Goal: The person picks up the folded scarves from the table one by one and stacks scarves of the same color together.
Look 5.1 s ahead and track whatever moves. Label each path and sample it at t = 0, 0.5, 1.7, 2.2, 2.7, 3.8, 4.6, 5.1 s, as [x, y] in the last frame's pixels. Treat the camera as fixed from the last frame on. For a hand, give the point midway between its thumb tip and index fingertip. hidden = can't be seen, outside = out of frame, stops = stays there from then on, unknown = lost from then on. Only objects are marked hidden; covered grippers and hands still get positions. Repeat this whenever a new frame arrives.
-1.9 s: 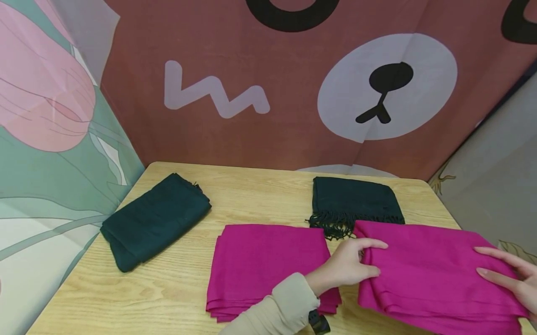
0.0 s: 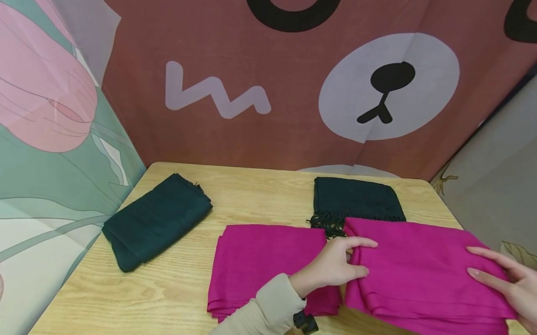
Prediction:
magenta folded scarf: [423, 273] [417, 271] [398, 270] [388, 268] [378, 267] [359, 265] [344, 262] [332, 259]
left hand: [377, 261] [370, 258] [347, 256] [338, 255] [329, 253] [309, 250] [297, 247] [286, 246]
right hand: [470, 256] [465, 255] [445, 250] [434, 248] [424, 247] [406, 247] [393, 245] [380, 241]

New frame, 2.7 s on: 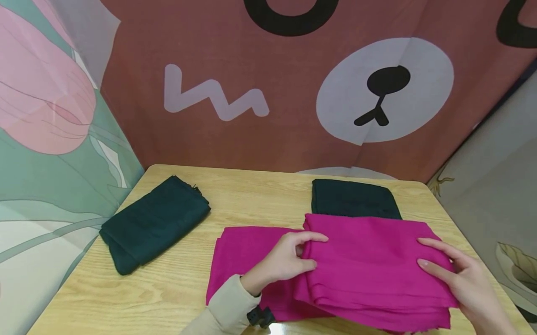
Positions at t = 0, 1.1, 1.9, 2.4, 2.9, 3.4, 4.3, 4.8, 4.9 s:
magenta folded scarf: [375, 268] [356, 266] [342, 263] [330, 260] [321, 259] [311, 258] [294, 258] [286, 259] [284, 260]
left hand: [326, 254] [307, 251] [295, 248] [285, 247] [275, 247] [265, 246] [248, 243] [239, 244] [238, 245]
right hand: [421, 248] [403, 248] [390, 246] [377, 242] [368, 242] [358, 239] [339, 241] [329, 242] [327, 242]

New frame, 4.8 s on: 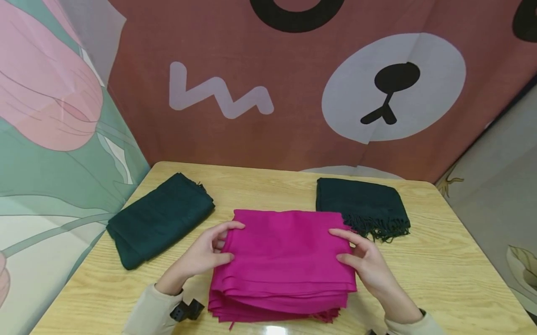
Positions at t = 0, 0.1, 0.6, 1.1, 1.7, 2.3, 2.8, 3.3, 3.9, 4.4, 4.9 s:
magenta folded scarf: [289, 259] [287, 259] [279, 264] [275, 267] [275, 270] [276, 270] [276, 270] [275, 270] [275, 269] stops
magenta folded scarf: [245, 314] [245, 314] [245, 314] [245, 314] [245, 314] [245, 314] [245, 314] [245, 314] [266, 308] stops
left hand: [243, 242] [241, 243] [238, 248] [235, 252] [234, 257] [234, 266] [232, 262] [229, 255] stops
right hand: [333, 242] [331, 242] [324, 247] [318, 250] [319, 254] [320, 258] [322, 256] [327, 256] [324, 258] [322, 255] [321, 253]

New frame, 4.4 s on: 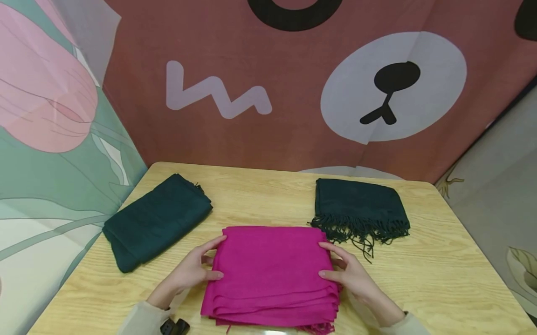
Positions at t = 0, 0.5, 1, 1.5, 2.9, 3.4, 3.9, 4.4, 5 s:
magenta folded scarf: [271, 272] [270, 270] [268, 267] [267, 264] [267, 261] [267, 259] [266, 256] [266, 252] [264, 245]
magenta folded scarf: [260, 323] [260, 322] [260, 318] [260, 312] [261, 310] [261, 307] [261, 303] [261, 297] [262, 287]
left hand: [228, 256] [227, 254] [226, 252] [226, 247] [228, 257] [228, 253] [227, 250] [227, 246] [226, 239]
right hand: [321, 258] [319, 255] [317, 253] [315, 251] [313, 260] [311, 257] [309, 252] [307, 248] [305, 242]

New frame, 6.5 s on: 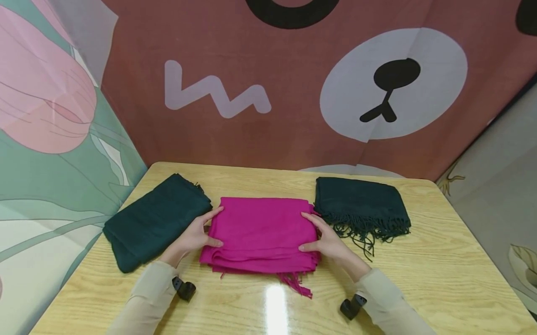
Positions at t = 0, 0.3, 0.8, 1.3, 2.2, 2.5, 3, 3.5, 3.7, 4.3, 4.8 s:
magenta folded scarf: [263, 233] [262, 231] [262, 226] [263, 222] [263, 216] [263, 214] [263, 211] [264, 209] [264, 208] [264, 203] [264, 201]
magenta folded scarf: [259, 271] [259, 268] [259, 262] [259, 258] [259, 249] [259, 247] [259, 243] [260, 241] [260, 240] [260, 235] [261, 232]
left hand: [226, 225] [226, 223] [226, 219] [227, 215] [227, 207] [228, 205] [229, 203] [230, 201] [230, 200] [231, 195] [232, 193]
right hand: [302, 230] [302, 228] [301, 222] [300, 219] [300, 212] [300, 210] [300, 207] [300, 205] [299, 204] [299, 200] [299, 198]

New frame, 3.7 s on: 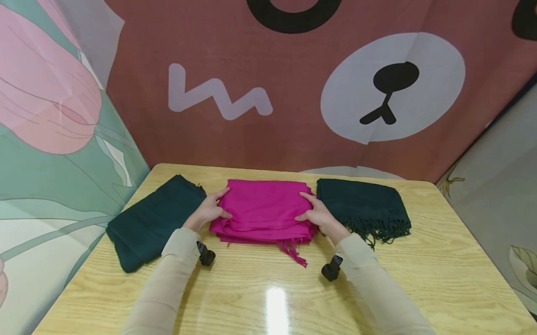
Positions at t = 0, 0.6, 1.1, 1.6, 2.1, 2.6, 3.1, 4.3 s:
magenta folded scarf: [265, 208] [265, 204] [265, 201] [266, 199] stops
magenta folded scarf: [261, 241] [262, 236] [262, 233] [262, 230] [262, 227] stops
left hand: [232, 200] [233, 196] [233, 194] [233, 192] [234, 189] [234, 189] [230, 194] [225, 209]

